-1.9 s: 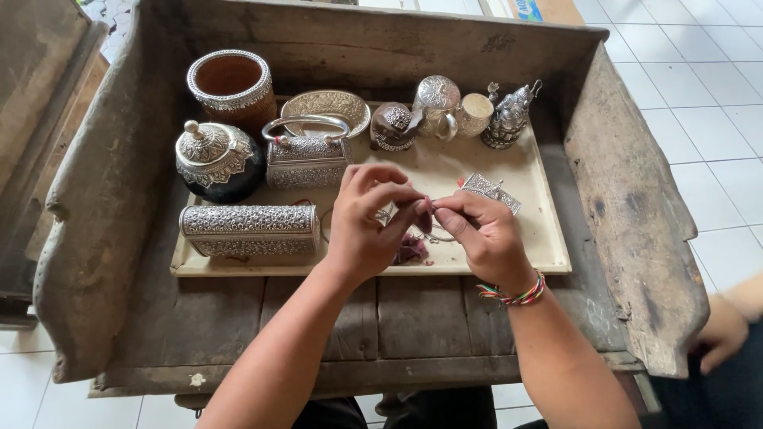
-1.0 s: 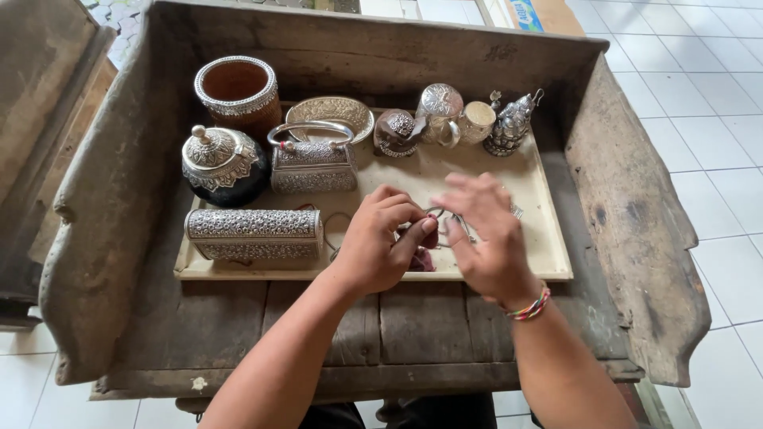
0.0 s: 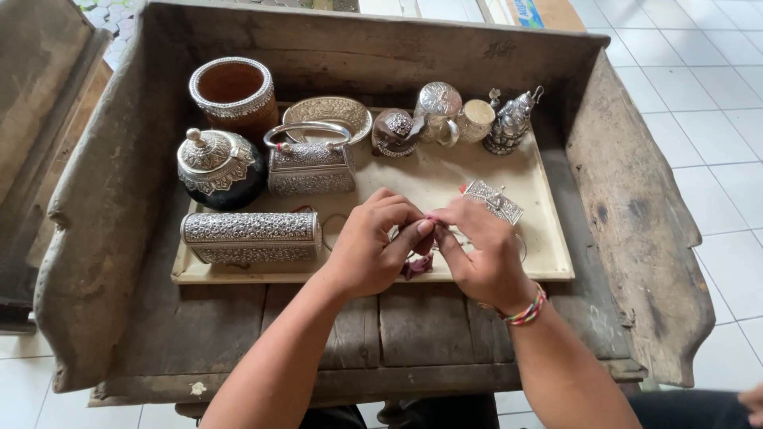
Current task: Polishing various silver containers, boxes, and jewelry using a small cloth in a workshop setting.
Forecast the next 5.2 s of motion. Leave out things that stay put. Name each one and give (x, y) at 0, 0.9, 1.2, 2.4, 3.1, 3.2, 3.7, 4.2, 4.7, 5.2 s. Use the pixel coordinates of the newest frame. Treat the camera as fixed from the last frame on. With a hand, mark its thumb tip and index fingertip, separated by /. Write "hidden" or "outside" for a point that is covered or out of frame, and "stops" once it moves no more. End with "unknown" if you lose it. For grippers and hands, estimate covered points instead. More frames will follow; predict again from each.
small maroon polishing cloth: (426, 235) (431, 240) (416, 232) (428, 230) (427, 220) (428, 220) (426, 223) (421, 216) (422, 213) (432, 212)
long silver chain: (438, 238) (448, 225) (468, 225) (440, 226) (435, 230) (436, 229) (437, 230) (433, 230) (432, 231) (435, 236)
left hand: (427, 221)/(423, 242) (434, 229)/(428, 250) (420, 220)/(412, 244) (425, 231)/(430, 226) (425, 220)/(431, 218) (424, 223)/(430, 225) (431, 217)/(437, 225) (425, 215)/(432, 210) (424, 212)/(418, 188) (432, 224)/(430, 211)
right hand: (435, 224)/(425, 218) (447, 234)/(442, 233) (533, 183)/(528, 182) (437, 222)/(434, 218) (430, 213)/(433, 215) (430, 214)/(431, 217) (433, 214)/(432, 211) (434, 215)/(433, 211) (426, 216)/(423, 215) (437, 212)/(435, 212)

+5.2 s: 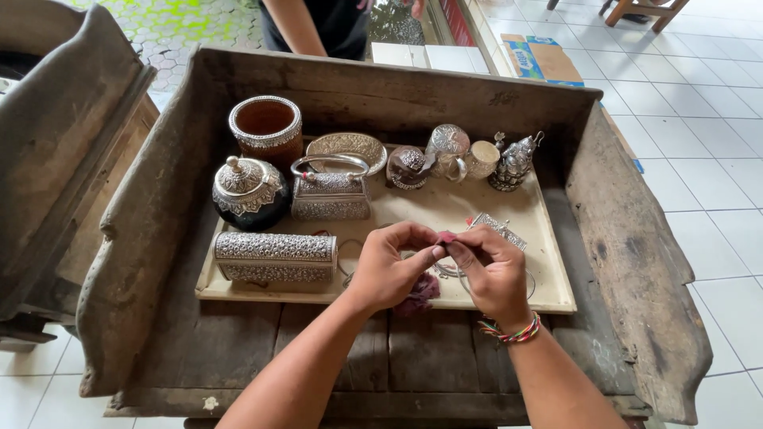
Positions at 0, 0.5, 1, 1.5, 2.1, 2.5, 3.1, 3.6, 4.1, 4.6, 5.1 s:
small maroon polishing cloth: (445, 240) (444, 234) (436, 245) (442, 237) (436, 246) (430, 235) (439, 244) (442, 250) (439, 249) (431, 250) (451, 235)
left hand: (444, 250)/(443, 239) (442, 242)/(447, 236) (434, 245)/(429, 259) (437, 236)/(448, 246) (437, 244)/(437, 244) (428, 239)/(423, 255) (436, 244)/(439, 240) (442, 250)/(440, 244) (441, 247)/(438, 238) (433, 243)/(431, 236) (443, 242)/(442, 242)
right hand: (450, 240)/(448, 240) (453, 246)/(450, 240) (445, 244)/(441, 240) (445, 244)/(445, 244) (449, 243)/(453, 240) (445, 255)/(441, 250) (441, 252)/(436, 246) (434, 252)/(434, 255) (442, 254)/(445, 250) (439, 259)/(443, 259) (446, 250)/(439, 246)

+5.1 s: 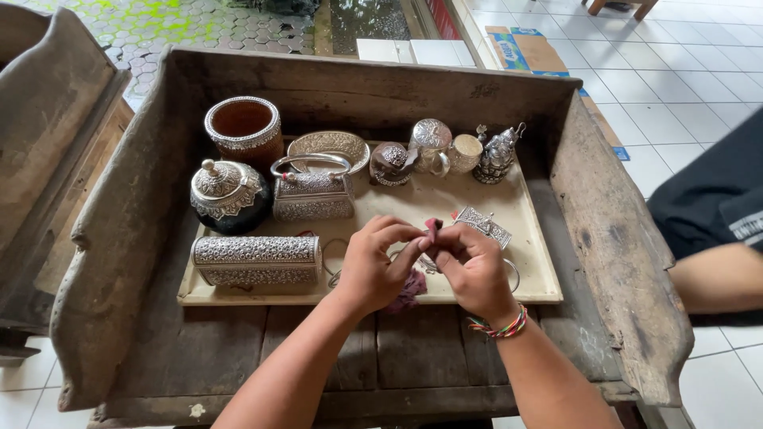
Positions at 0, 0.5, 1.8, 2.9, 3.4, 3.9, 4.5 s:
small maroon polishing cloth: (433, 231) (429, 236) (426, 249) (421, 227) (399, 211) (420, 226) (425, 234)
long silver chain: (427, 259) (428, 260) (435, 253) (445, 226) (408, 240) (421, 247) (417, 254)
left hand: (425, 239)/(424, 238) (419, 245)/(424, 241) (421, 261)/(425, 253) (411, 222)/(416, 224) (390, 211)/(397, 212) (412, 229)/(413, 228) (422, 235)/(427, 235)
right hand: (429, 246)/(421, 243) (424, 242)/(424, 245) (435, 246)/(432, 248) (409, 259)/(401, 254) (404, 255)/(398, 258) (425, 240)/(422, 253) (407, 241)/(412, 259)

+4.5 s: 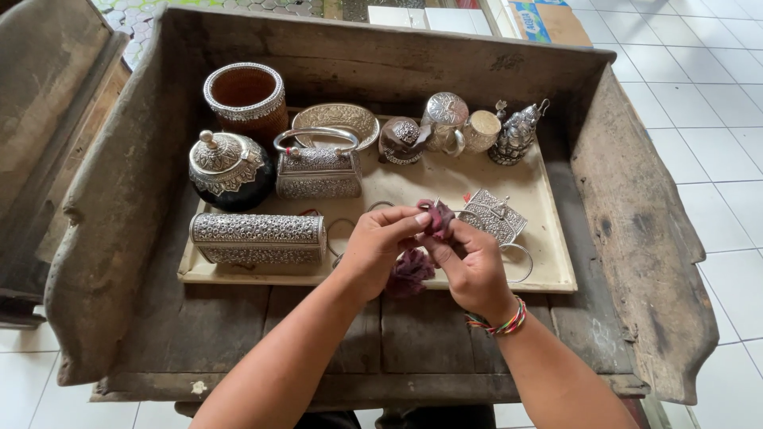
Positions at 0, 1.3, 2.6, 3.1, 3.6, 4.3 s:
small maroon polishing cloth: (436, 218) (387, 191) (409, 200) (378, 174) (438, 219) (420, 204)
long silver chain: (427, 240) (413, 232) (415, 234) (401, 233) (442, 256) (409, 244)
left hand: (433, 219)/(438, 219) (387, 189)/(393, 187) (406, 203)/(412, 198) (371, 178)/(382, 171) (432, 222)/(438, 224) (419, 207)/(424, 207)
right hand: (417, 225)/(421, 244) (415, 258)/(419, 279) (416, 253)/(412, 248) (417, 265)/(424, 264) (414, 246)/(414, 252) (392, 248)/(402, 234)

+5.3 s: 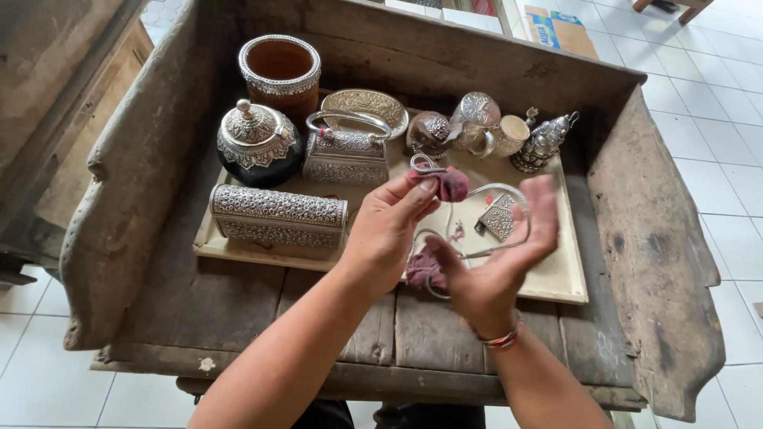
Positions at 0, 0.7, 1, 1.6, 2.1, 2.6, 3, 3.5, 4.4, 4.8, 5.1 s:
small maroon polishing cloth: (442, 182) (429, 190) (405, 168) (421, 175) (447, 178) (429, 176) (499, 205) (417, 154) (417, 164) (402, 150) (415, 169)
long silver chain: (459, 226) (426, 231) (415, 231) (420, 234) (436, 233) (422, 234) (465, 266) (422, 243) (426, 247) (462, 253) (449, 251)
left hand: (433, 187)/(441, 178) (429, 179)/(436, 189) (400, 159)/(408, 171) (415, 174)/(425, 174) (450, 178)/(457, 180) (419, 168)/(425, 171) (500, 204)/(505, 204) (403, 153)/(411, 150) (404, 157)/(416, 167) (400, 154)/(405, 155) (425, 172)/(420, 171)
right hand: (431, 243)/(546, 196) (424, 251)/(420, 273) (428, 275)/(429, 287) (410, 314)/(430, 324) (428, 255)/(439, 213) (410, 302)/(414, 309) (477, 228)/(471, 212) (426, 321)/(453, 327) (442, 302)/(452, 327) (512, 242)/(503, 263) (442, 275)/(462, 253)

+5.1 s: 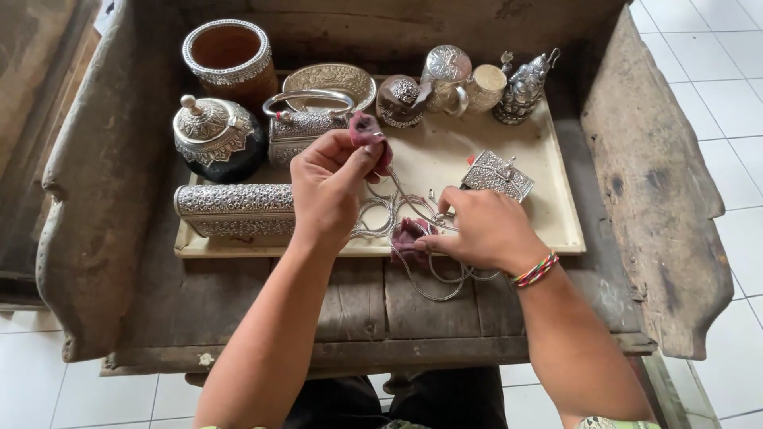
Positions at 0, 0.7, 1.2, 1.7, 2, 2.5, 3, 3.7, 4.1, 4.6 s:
small maroon polishing cloth: (371, 139) (347, 131) (319, 123) (333, 130) (336, 132) (408, 155) (422, 167) stops
crumpled purple cloth: (410, 240) (436, 236) (418, 280) (417, 275) (395, 211) (413, 214) (413, 214) (413, 214) (413, 214) hidden
long silver chain: (423, 220) (404, 214) (385, 221) (400, 208) (423, 160) (431, 192) (439, 194) (439, 198) stops
left hand: (381, 141)/(377, 141) (352, 133)/(355, 133) (329, 124)/(330, 131) (347, 136)/(350, 142) (347, 142)/(349, 149) (413, 170)/(414, 168) (422, 178)/(431, 174) (428, 184)/(428, 172) (426, 176)/(426, 174) (431, 193)/(432, 184)
right hand: (423, 245)/(443, 220) (462, 233)/(446, 201) (415, 255)/(414, 215) (443, 190)/(432, 185) (460, 138)/(453, 126) (427, 171)/(418, 163) (434, 168)/(433, 161) (435, 176)/(432, 168) (429, 181)/(434, 175) (442, 168)/(444, 171)

